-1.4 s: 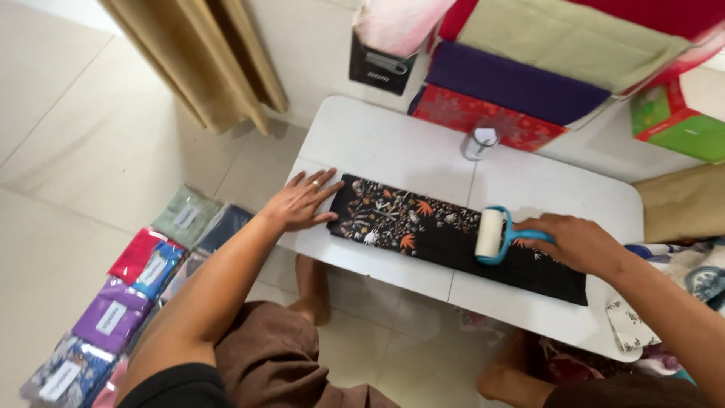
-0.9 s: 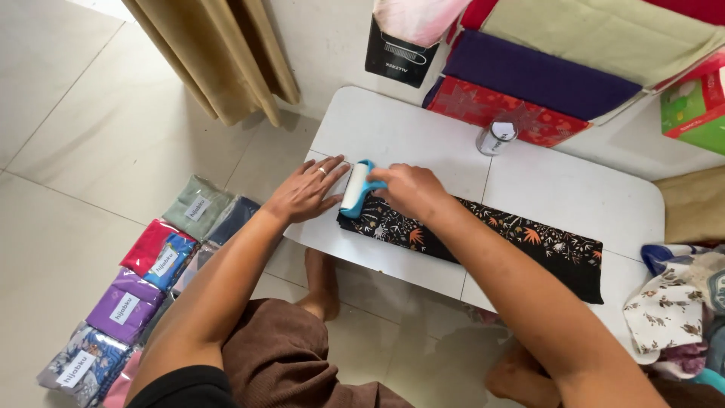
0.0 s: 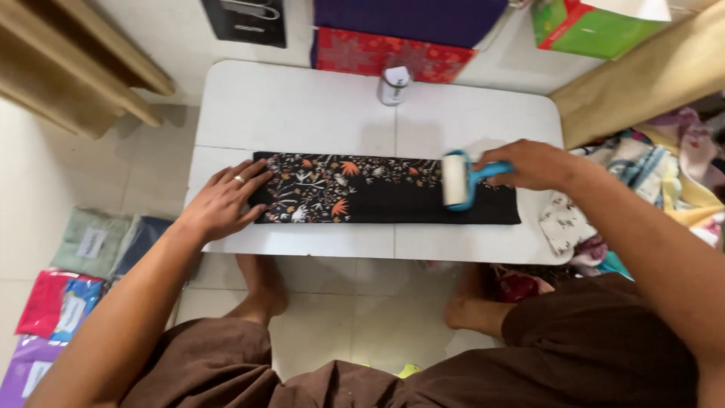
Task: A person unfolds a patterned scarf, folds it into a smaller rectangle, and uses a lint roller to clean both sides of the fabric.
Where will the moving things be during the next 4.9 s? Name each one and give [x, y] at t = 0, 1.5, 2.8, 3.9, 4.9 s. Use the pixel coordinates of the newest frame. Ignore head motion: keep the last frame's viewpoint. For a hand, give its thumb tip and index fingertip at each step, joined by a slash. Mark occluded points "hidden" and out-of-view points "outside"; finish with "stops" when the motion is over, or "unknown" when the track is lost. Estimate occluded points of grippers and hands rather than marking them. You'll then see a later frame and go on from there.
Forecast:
blue-handled lint roller: [468, 178] [274, 198] [404, 178] [518, 173] [639, 9]
left hand: [262, 207]/[269, 170] [251, 201]/[263, 165] [249, 203]/[256, 177] [251, 198]/[256, 166] [273, 168]/[282, 144]
right hand: [492, 180]/[476, 170] [295, 201]/[278, 190] [425, 178]/[416, 170] [546, 179]/[529, 164] [518, 109]/[509, 81]

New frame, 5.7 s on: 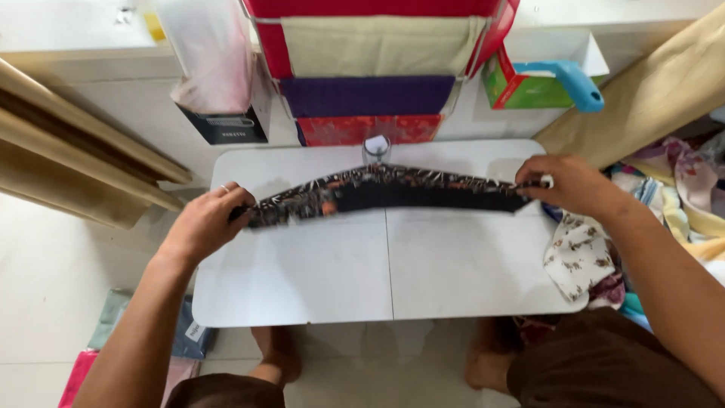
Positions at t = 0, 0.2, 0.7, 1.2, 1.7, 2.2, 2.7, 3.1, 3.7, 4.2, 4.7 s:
black floral patterned scarf: [385, 189] [381, 213] [386, 233] [376, 242] stops
blue-handled lint roller: [563, 75] [563, 75] [563, 75] [554, 50] [433, 171] [512, 221] [517, 216] [488, 243] [467, 242] [303, 245] [294, 220]
left hand: [251, 220]/[251, 207] [257, 243]/[257, 243] [282, 258]/[282, 245] [282, 256]/[284, 227] [274, 278]/[277, 254] [271, 274]/[268, 241] [269, 268]/[268, 238] [250, 244]/[244, 229] [264, 260]/[265, 247] [254, 258]/[253, 237] [253, 243]/[245, 234]
right hand: [525, 199]/[521, 185] [514, 225]/[509, 215] [500, 236]/[500, 223] [559, 56]/[594, 14] [473, 188]/[457, 160] [542, 227]/[517, 213] [552, 222]/[525, 207] [524, 247]/[498, 233] [496, 242]/[472, 231] [322, 243]/[308, 234] [314, 221]/[303, 214]

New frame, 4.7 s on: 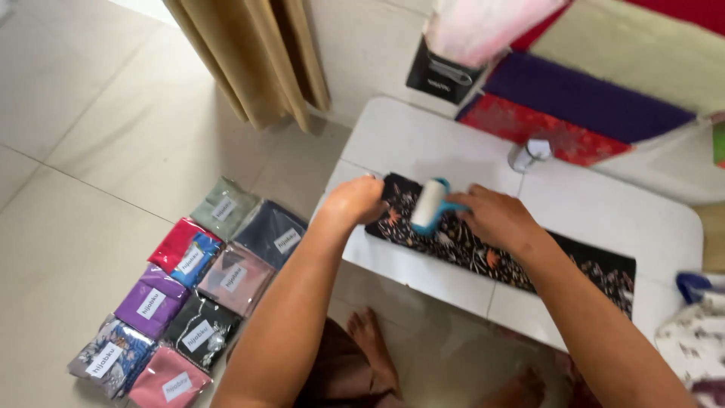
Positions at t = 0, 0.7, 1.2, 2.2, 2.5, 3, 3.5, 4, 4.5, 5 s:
blue-handled lint roller: [437, 206] [423, 242] [646, 323] [627, 321] [643, 307] [582, 262] [570, 293] [389, 224] [497, 261] [701, 345]
left hand: [386, 210]/[377, 198] [385, 226]/[393, 216] [374, 238]/[389, 219] [385, 248]/[391, 224] [397, 243]/[399, 215] [403, 248]/[406, 212] [400, 248]/[400, 211] [382, 235]/[379, 202] [396, 246]/[399, 219] [396, 231]/[396, 220]
right hand: [461, 218]/[448, 205] [449, 253]/[433, 237] [674, 350]/[648, 319] [651, 329]/[651, 327] [668, 324]/[669, 316] [591, 282]/[591, 269] [605, 314]/[581, 285] [412, 232]/[394, 218] [526, 277]/[506, 258] outside/[697, 328]

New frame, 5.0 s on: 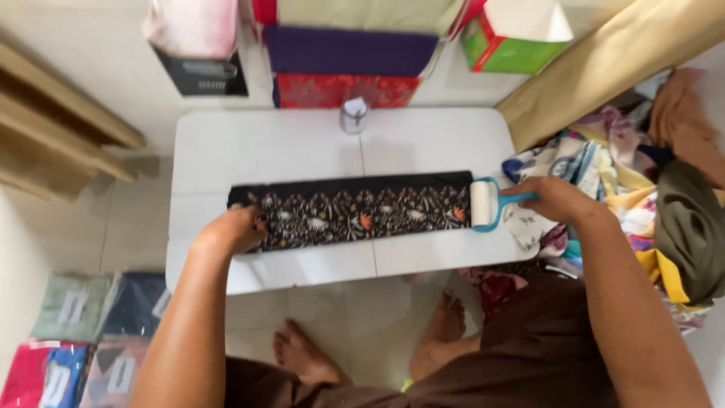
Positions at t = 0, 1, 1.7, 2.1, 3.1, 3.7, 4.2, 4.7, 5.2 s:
black floral patterned scarf: [356, 210] [356, 210] [376, 214] [437, 213] [401, 224] [394, 227] stops
blue-handled lint roller: [494, 203] [602, 58] [602, 58] [602, 58] [602, 58] [602, 58] [535, 41] [437, 216] [395, 224]
left hand: [259, 230]/[256, 220] [277, 219]/[271, 201] [382, 190]/[365, 169] [433, 195]/[410, 175] [370, 208]/[368, 194] [387, 255]/[379, 208] [364, 237]/[367, 220] [336, 253]/[341, 218] [327, 242]/[329, 218]
right hand: [529, 207]/[502, 191] [534, 129]/[555, 124] [463, 198]/[472, 199] [525, 178]/[538, 166] [420, 204]/[421, 190] [430, 176]/[451, 138] [537, 50]/[559, 13] [460, 215]/[443, 204] [417, 223]/[397, 212]

